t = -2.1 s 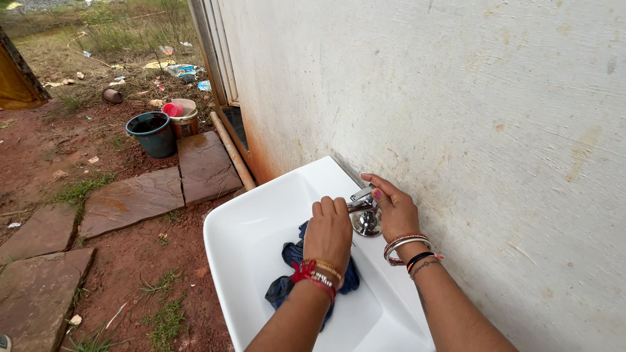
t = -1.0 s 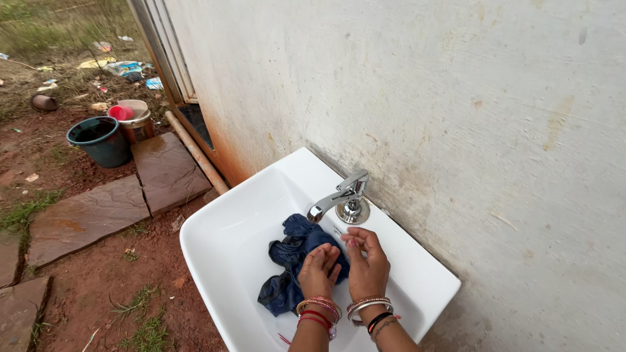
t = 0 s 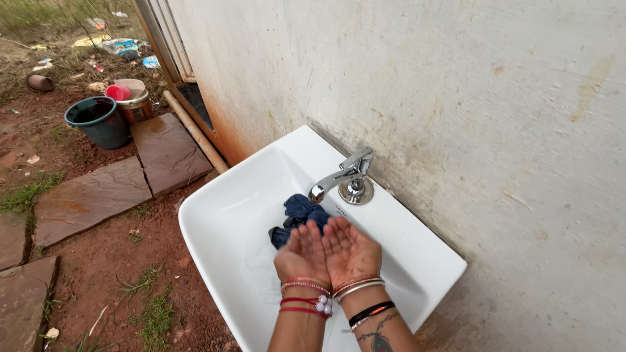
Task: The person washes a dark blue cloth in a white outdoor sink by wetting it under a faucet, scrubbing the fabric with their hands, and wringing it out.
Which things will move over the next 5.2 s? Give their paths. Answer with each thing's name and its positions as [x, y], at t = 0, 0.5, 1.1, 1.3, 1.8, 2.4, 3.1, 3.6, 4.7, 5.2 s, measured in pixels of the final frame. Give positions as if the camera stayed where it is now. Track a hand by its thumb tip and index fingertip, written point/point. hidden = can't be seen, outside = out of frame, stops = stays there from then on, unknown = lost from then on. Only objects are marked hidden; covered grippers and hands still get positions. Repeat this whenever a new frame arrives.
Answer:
dark blue cloth: [301, 217] [301, 217] [301, 217] [301, 217] [274, 232] [203, 168] [178, 146] [203, 168] [170, 157] [231, 125]
left hand: [292, 238]/[298, 232] [345, 183]/[339, 164] [356, 178]/[339, 192] [319, 203]/[312, 205] [267, 151]/[278, 167] [258, 205]/[246, 186] [176, 116]/[193, 115] [246, 206]/[202, 140] [177, 170]/[184, 130] [238, 149]/[236, 147]
right hand: [353, 224]/[340, 220] [348, 152]/[337, 144] [345, 161]/[343, 147] [341, 186]/[380, 164] [304, 242]/[325, 243] [257, 96]/[256, 110] [228, 191]/[258, 141] [240, 158]/[247, 131] [217, 187]/[218, 163] [266, 122]/[256, 113]

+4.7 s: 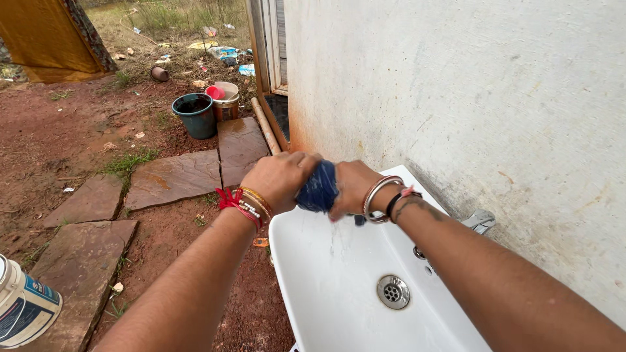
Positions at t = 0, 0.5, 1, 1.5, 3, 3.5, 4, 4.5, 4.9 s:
dark blue cloth: [319, 187] [369, 166] [337, 186] [363, 183] [404, 303] [417, 298] [405, 282] [360, 261] [408, 297]
chrome faucet handle: [479, 221] [479, 221] [479, 221] [479, 221] [482, 218] [491, 229] [510, 233] stops
left hand: [300, 192]/[317, 157] [357, 184]/[354, 182] [322, 210]/[324, 205] [351, 206]/[342, 176] [396, 239]/[407, 240] [406, 319]/[410, 278] [410, 242]/[376, 254] [366, 302]/[361, 252] [411, 302]/[406, 273]
right hand: [333, 218]/[337, 194] [387, 164]/[381, 153] [359, 177]/[351, 167] [370, 158]/[380, 147] [488, 234]/[472, 211] [499, 238]/[482, 228] [441, 259]/[426, 250] [399, 295]/[388, 268] [410, 326]/[416, 260]

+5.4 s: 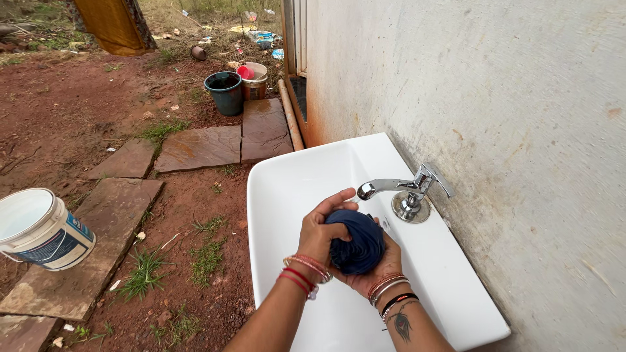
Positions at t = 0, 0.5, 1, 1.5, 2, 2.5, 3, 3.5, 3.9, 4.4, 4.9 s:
dark blue cloth: [355, 242] [337, 281] [358, 302] [379, 257] [340, 211] [344, 213] [356, 229] [355, 226] [348, 236] [314, 158] [321, 186]
left hand: [346, 237]/[353, 195] [308, 242]/[329, 273] [339, 278]/[355, 292] [350, 225]/[364, 245] [331, 203]/[306, 186] [345, 186]/[341, 191] [344, 206]/[354, 217] [359, 211]/[345, 207] [360, 232]/[348, 213] [280, 133]/[287, 124] [293, 160]/[312, 175]
right hand: [378, 220]/[346, 224] [335, 246]/[345, 254] [354, 262]/[359, 273] [393, 225]/[394, 230] [366, 196]/[356, 201] [364, 196]/[362, 207] [368, 203]/[376, 218] [421, 168]/[440, 161] [365, 146]/[387, 155] [338, 117]/[319, 147] [318, 145]/[324, 162]

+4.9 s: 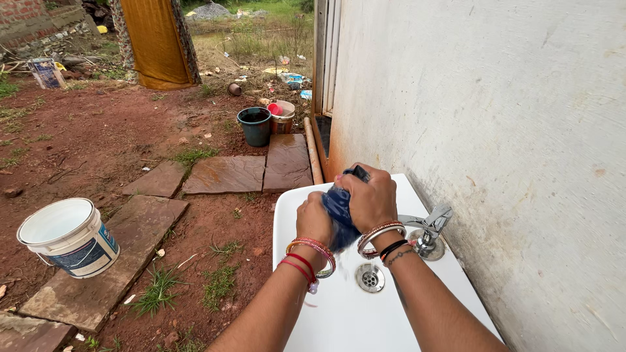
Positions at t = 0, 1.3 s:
left hand: [317, 187]/[331, 202] [331, 200]/[320, 191]
right hand: [340, 177]/[344, 191] [338, 199]/[332, 192]

